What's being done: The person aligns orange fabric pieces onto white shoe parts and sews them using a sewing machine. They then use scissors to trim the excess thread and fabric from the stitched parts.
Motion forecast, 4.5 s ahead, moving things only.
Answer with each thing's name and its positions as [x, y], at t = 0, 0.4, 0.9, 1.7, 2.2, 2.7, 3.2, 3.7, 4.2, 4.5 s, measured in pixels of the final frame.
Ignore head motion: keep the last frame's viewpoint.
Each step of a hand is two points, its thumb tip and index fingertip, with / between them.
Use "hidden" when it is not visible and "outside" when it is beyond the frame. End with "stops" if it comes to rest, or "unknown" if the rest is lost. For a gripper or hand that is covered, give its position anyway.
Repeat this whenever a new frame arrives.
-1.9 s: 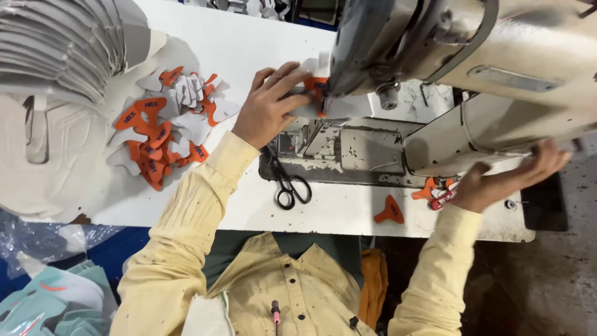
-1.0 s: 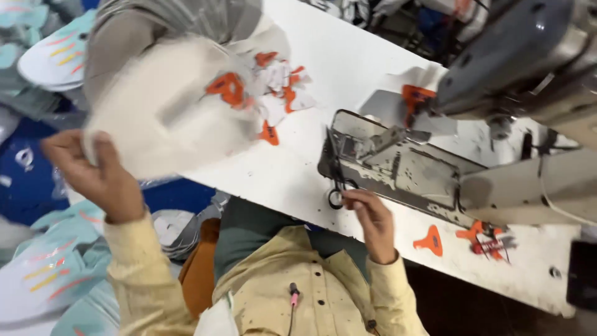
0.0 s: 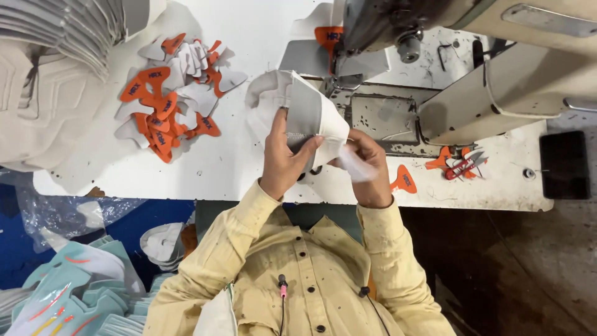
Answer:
white and grey shoe upper: [297, 117] [299, 118] [293, 118] [280, 116] [281, 126] [291, 126] [295, 120] [291, 112] stops
orange HRX fabric patch: hidden hidden hidden hidden hidden [164, 112] [280, 154] [308, 141] stops
left hand: [323, 139]/[304, 108] [314, 149]/[306, 145] [309, 146]/[309, 142] [302, 142]/[291, 144] [229, 109]/[212, 93] [156, 108]/[155, 96] [271, 151]/[276, 142] [300, 138]/[297, 132] [300, 140]/[296, 133] [302, 142]/[290, 129]
right hand: [342, 151]/[340, 132] [343, 144]/[339, 130] [341, 144]/[330, 131] [335, 143]/[326, 131] [321, 145]/[324, 138] [328, 144]/[330, 137] [328, 142]/[329, 133] [327, 143]/[327, 134] [326, 144]/[328, 133] [320, 146]/[326, 136]

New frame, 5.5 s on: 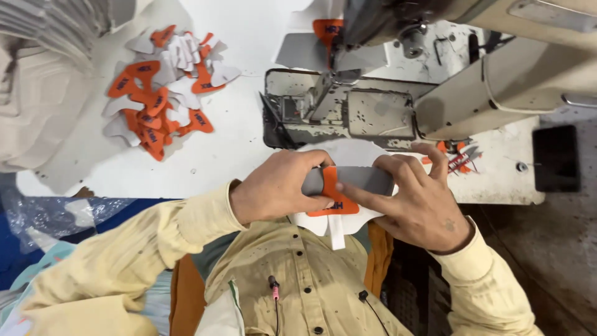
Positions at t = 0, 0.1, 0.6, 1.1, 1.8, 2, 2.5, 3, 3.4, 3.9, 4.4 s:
white and grey shoe upper: [350, 182] [356, 182] [352, 104] [343, 90] [348, 82] [346, 79] [351, 66] [344, 65] [324, 71] stops
orange HRX fabric patch: [331, 199] [338, 198] [336, 109] [334, 88] [335, 78] [334, 74] [331, 54] [327, 46] [322, 48] stops
left hand: [330, 204]/[329, 176] [338, 206]/[333, 176] [334, 113]/[325, 70] [333, 91]/[321, 49] [326, 78]/[322, 38] [325, 73]/[326, 32] [327, 40]/[370, 15] [325, 38]/[355, 5] [310, 58]/[314, 20] [312, 62]/[303, 23] [314, 61]/[306, 20]
right hand: [373, 210]/[341, 188] [383, 219]/[348, 183] [372, 138]/[348, 95] [380, 112]/[351, 74] [383, 109]/[363, 83] [377, 110]/[359, 80] [345, 109]/[348, 65] [347, 100]/[350, 63] [381, 89]/[359, 63] [381, 87]/[357, 62] [384, 85]/[358, 58]

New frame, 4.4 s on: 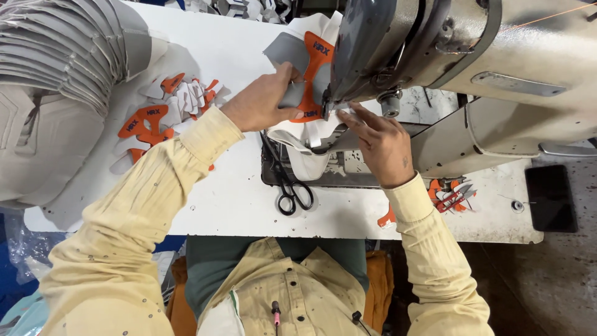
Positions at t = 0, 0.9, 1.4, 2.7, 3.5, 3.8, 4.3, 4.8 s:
white and grey shoe upper with orange patch: [304, 49] [304, 49] [304, 49] [227, 135] [325, 49] [325, 49] hidden hidden
white and grey shoe upper: [308, 123] [316, 137] [310, 131] [301, 141] [317, 142] [314, 138] stops
orange HRX fabric patch: [308, 107] [312, 133] [307, 122] [298, 135] [314, 129] [309, 123] [306, 109] [303, 109]
black scissors: [285, 182] [285, 182] [285, 182] [251, 207] [290, 223] stops
left hand: [302, 114]/[294, 79] [316, 146]/[288, 137] [311, 136]/[284, 127] [233, 145]/[217, 138] [320, 139]/[316, 131] [318, 135]/[311, 121] [310, 117]/[309, 106] [306, 118]/[302, 108]
right hand: [365, 135]/[340, 113] [333, 91]/[328, 79] [365, 121]/[369, 110] [266, 200]/[282, 192] [329, 184]/[332, 164] [324, 180]/[322, 160] [334, 165]/[325, 142] [339, 165]/[325, 139]

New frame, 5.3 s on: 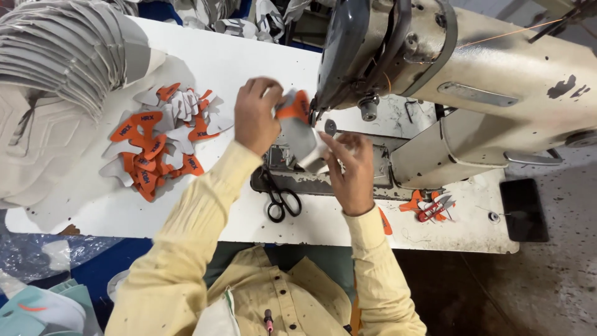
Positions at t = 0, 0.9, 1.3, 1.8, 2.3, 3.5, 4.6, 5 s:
white and grey shoe upper: [306, 133] [309, 132] [313, 131] [321, 120] [318, 110] [294, 111] stops
orange HRX fabric patch: [298, 108] [305, 129] [311, 129] [312, 114] [306, 101] [300, 101] stops
white and grey shoe upper: [42, 145] [42, 145] [42, 145] [42, 145] [42, 145] [16, 175] [281, 167] [277, 164]
black scissors: [277, 194] [277, 194] [277, 194] [277, 194] [277, 194] [259, 199] [285, 213] [285, 213]
left hand: [275, 111]/[281, 101] [306, 166]/[301, 139] [316, 164]/[310, 137] [297, 142]/[303, 120] [294, 123]/[296, 112] [2, 232]/outside [301, 185]/[293, 161] [300, 201]/[280, 175]
right hand: [331, 156]/[325, 132] [339, 126]/[326, 121] [345, 118]/[330, 113] [345, 126]/[336, 118] [480, 152]/[494, 129] [291, 206]/[289, 196] [331, 193]/[318, 180] [316, 190]/[314, 178]

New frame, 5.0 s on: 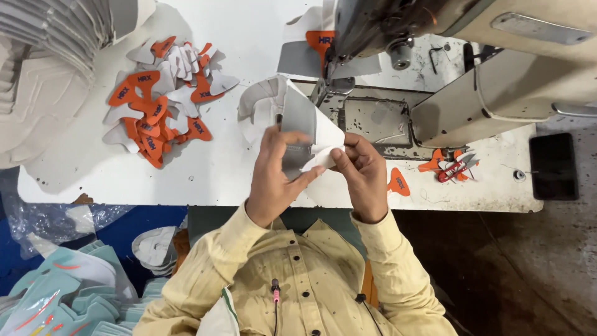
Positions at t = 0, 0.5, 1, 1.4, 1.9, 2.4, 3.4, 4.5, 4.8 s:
white and grey shoe upper: [291, 123] [279, 126] [276, 126] [271, 125] [272, 133] [277, 129] [273, 117] [266, 121] [269, 123]
orange HRX fabric patch: hidden hidden hidden hidden hidden [160, 113] [299, 141] [289, 140] [279, 139]
left hand: [320, 164]/[297, 134] [303, 156]/[296, 162] [303, 155]/[293, 161] [302, 150]/[284, 157] [214, 89]/[214, 84] [162, 115]/[150, 102] [296, 142]/[293, 128] [286, 139]/[280, 131] [273, 140]/[269, 130]
right hand: [336, 152]/[333, 138] [325, 157]/[325, 139] [337, 154]/[326, 141] [320, 153]/[321, 141] [324, 149]/[325, 140] [321, 143]/[322, 134] [319, 143]/[320, 132] stops

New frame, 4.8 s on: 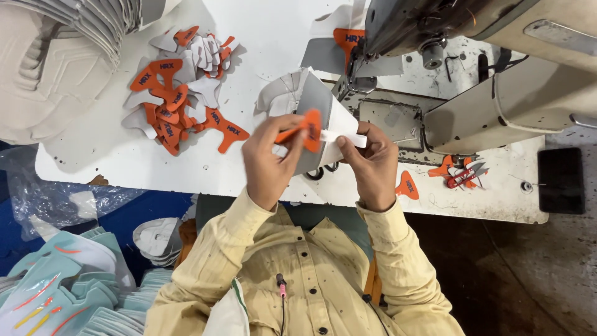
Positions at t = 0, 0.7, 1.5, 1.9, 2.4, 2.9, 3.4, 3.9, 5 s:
white and grey shoe upper: [308, 110] [303, 110] [300, 110] [299, 116] [294, 136] [356, 171] [368, 109] [360, 87] [357, 82]
orange HRX fabric patch: [308, 130] [318, 138] [320, 138] [316, 144] [300, 162] [340, 189] [352, 114] [350, 87] [348, 74]
left hand: [301, 131]/[298, 120] [313, 137]/[312, 128] [317, 138]/[311, 126] [314, 148]/[295, 125] [300, 164]/[294, 147] [343, 198]/[339, 168] [353, 122]/[348, 82] [349, 92]/[342, 52] [341, 75]/[345, 29]
right hand: [340, 138]/[342, 128] [340, 140]/[342, 129] [337, 142]/[341, 130] [329, 147]/[338, 133] [343, 170]/[338, 157] [380, 205]/[349, 177] [383, 142]/[366, 103] [389, 112]/[365, 74] [388, 107]/[375, 79]

